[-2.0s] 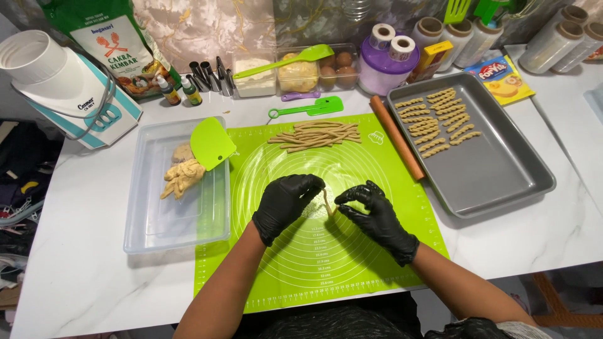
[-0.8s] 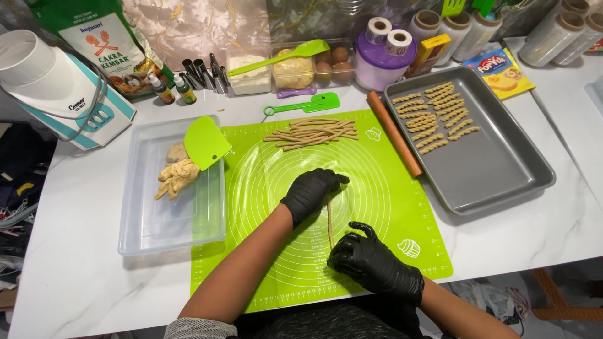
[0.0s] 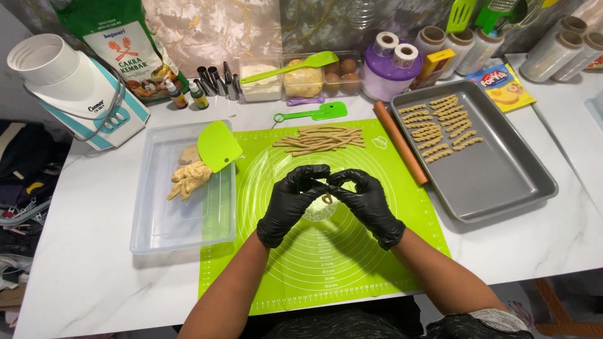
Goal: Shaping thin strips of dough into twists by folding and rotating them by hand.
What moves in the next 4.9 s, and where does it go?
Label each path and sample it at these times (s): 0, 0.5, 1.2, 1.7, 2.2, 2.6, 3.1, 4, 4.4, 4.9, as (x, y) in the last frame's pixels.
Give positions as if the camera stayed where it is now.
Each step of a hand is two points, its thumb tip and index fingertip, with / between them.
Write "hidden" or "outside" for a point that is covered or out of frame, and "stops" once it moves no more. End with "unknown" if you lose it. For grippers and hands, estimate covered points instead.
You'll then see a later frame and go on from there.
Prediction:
thin dough strip: (327, 197) (319, 189) (313, 178) (317, 180) (320, 177) (323, 180) (319, 180) (321, 185) (417, 163) (439, 155)
left hand: (333, 186)/(325, 166) (318, 181)/(313, 167) (300, 165)/(307, 164) (309, 173)/(304, 168) (307, 168)/(306, 165) (316, 180)/(309, 172) (311, 177)/(306, 166) (309, 185)/(314, 180) (324, 201)/(326, 177) (323, 206)/(328, 184)
right hand: (325, 190)/(331, 176) (328, 175)/(308, 195) (324, 186)/(326, 177) (326, 184)/(329, 170) (328, 182)/(333, 166) (331, 182)/(335, 169) (331, 179)/(333, 168) (336, 185)/(333, 177) (423, 165)/(418, 156) (446, 154)/(449, 147)

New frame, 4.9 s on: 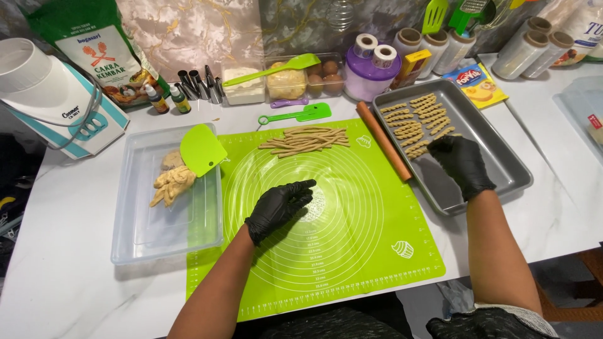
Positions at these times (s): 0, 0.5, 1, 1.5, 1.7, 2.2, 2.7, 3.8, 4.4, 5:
thin dough strip: hidden hidden hidden hidden (303, 149) (310, 180) (317, 245) (299, 204) (304, 206) (304, 215)
left hand: (310, 207)/(315, 185) (309, 204)/(314, 186) (289, 189)/(294, 176) (281, 185)/(283, 172) (283, 181)/(277, 154) (290, 199)/(289, 193) (287, 258)/(289, 246) (298, 203)/(278, 172) (264, 227)/(275, 208) (321, 298)/(318, 254)
right hand: (428, 151)/(430, 144) (436, 153)/(435, 144) (366, 146)/(361, 138) (336, 142)/(335, 142) (322, 147)/(323, 143) (335, 173)/(336, 170) (347, 242)/(344, 234) (298, 202)/(295, 172) (332, 204)/(331, 197) (328, 284)/(312, 257)

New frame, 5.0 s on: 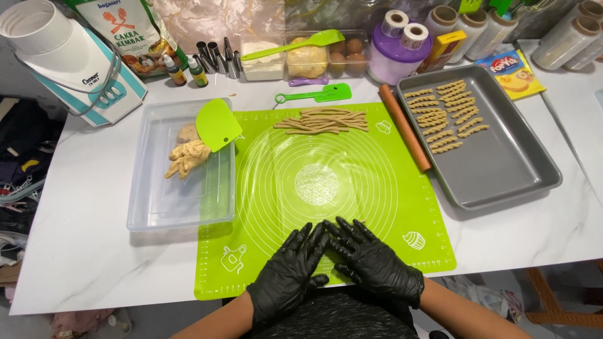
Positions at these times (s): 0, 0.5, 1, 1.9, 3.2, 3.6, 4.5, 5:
left hand: (328, 279)/(328, 236) (323, 226)/(314, 184) (305, 193)/(292, 168) (304, 233)/(301, 211) (300, 223)/(306, 202) (310, 179)/(325, 157) (296, 167)/(300, 161) (300, 177)/(309, 166)
right hand: (336, 266)/(322, 239) (321, 220)/(310, 189) (324, 177)/(320, 151) (333, 166)/(330, 158) (322, 185)/(308, 169) (316, 264)/(297, 238) (346, 232)/(334, 229) (329, 194)/(330, 186)

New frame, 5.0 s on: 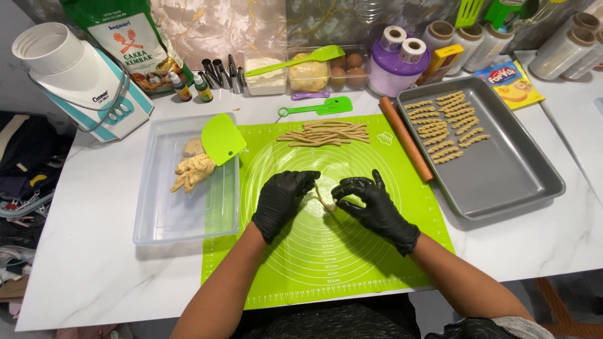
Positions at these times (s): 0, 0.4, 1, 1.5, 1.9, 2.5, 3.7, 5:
thin dough strip: (326, 204) (316, 195) (314, 178) (311, 177) (312, 179) (315, 176) (313, 179) (323, 182)
left hand: (304, 190)/(313, 179) (306, 192)/(314, 182) (303, 173)/(303, 166) (297, 171)/(300, 162) (298, 173)/(298, 168) (302, 170)/(302, 167) (305, 179)/(305, 171) (310, 187)/(313, 180)
right hand: (333, 207)/(335, 199) (316, 189)/(320, 177) (322, 176)/(317, 178) (323, 180)/(323, 172) (322, 182)/(325, 167) (324, 178)/(325, 165) (325, 180)/(327, 168) (340, 176)/(333, 168)

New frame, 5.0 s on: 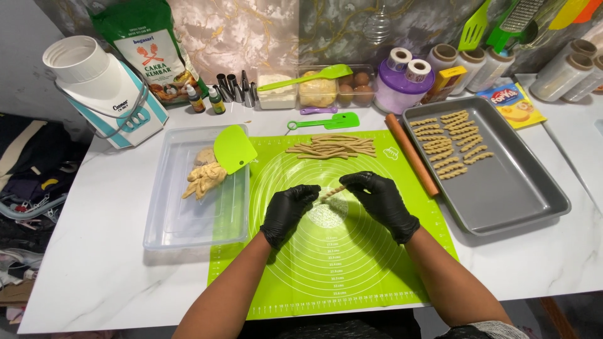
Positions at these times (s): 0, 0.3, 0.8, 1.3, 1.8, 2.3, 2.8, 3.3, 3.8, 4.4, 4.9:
thin dough strip: (333, 192) (392, 177) (478, 156) (483, 163) stops
thin dough strip: hidden hidden hidden hidden hidden hidden (351, 149) (318, 164) (335, 195) (341, 215) (346, 224)
left hand: (318, 198)/(321, 191) (320, 204)/(322, 193) (318, 202)/(318, 188) (317, 201)/(318, 189) (318, 203)/(317, 190) (317, 203)/(318, 194) (315, 204)/(318, 194) (320, 195)/(296, 157) (314, 204)/(321, 190) (321, 222)/(324, 207) (324, 230)/(320, 224)
right hand: (348, 187)/(341, 179) (405, 175)/(397, 164) (493, 149)/(491, 140) (494, 157)/(500, 147) (497, 149)/(495, 138) (385, 137)/(376, 123) (365, 154)/(373, 147) (327, 153)/(327, 146) (358, 200)/(357, 190) (367, 217)/(365, 209) (369, 224)/(367, 219)

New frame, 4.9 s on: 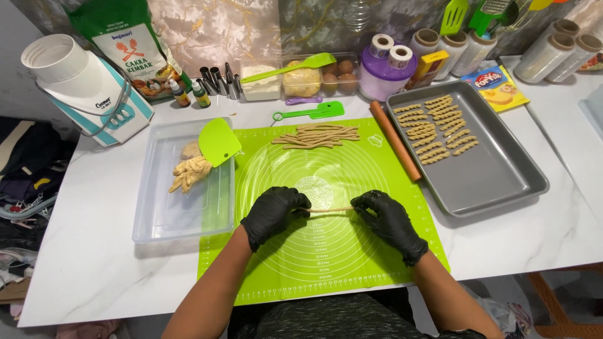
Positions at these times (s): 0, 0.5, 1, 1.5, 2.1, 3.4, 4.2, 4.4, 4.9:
thin dough strip: (331, 210) (327, 243) hidden hidden (316, 198) hidden (317, 204) (308, 207) (315, 183)
left hand: (309, 217)/(305, 211) (297, 256)/(302, 231) (323, 301)/(320, 245) (314, 239)/(306, 192) (298, 225)/(293, 192) (324, 276)/(319, 233) (317, 251)/(310, 211) (330, 261)/(326, 218) (314, 200)/(311, 169)
right hand: (353, 210)/(351, 205) (358, 240)/(348, 225) (331, 283)/(310, 263) (321, 243)/(301, 227) (338, 207)/(329, 183) (322, 265)/(315, 229) (331, 218)/(321, 193) (327, 244)/(321, 213) (318, 194)/(314, 168)

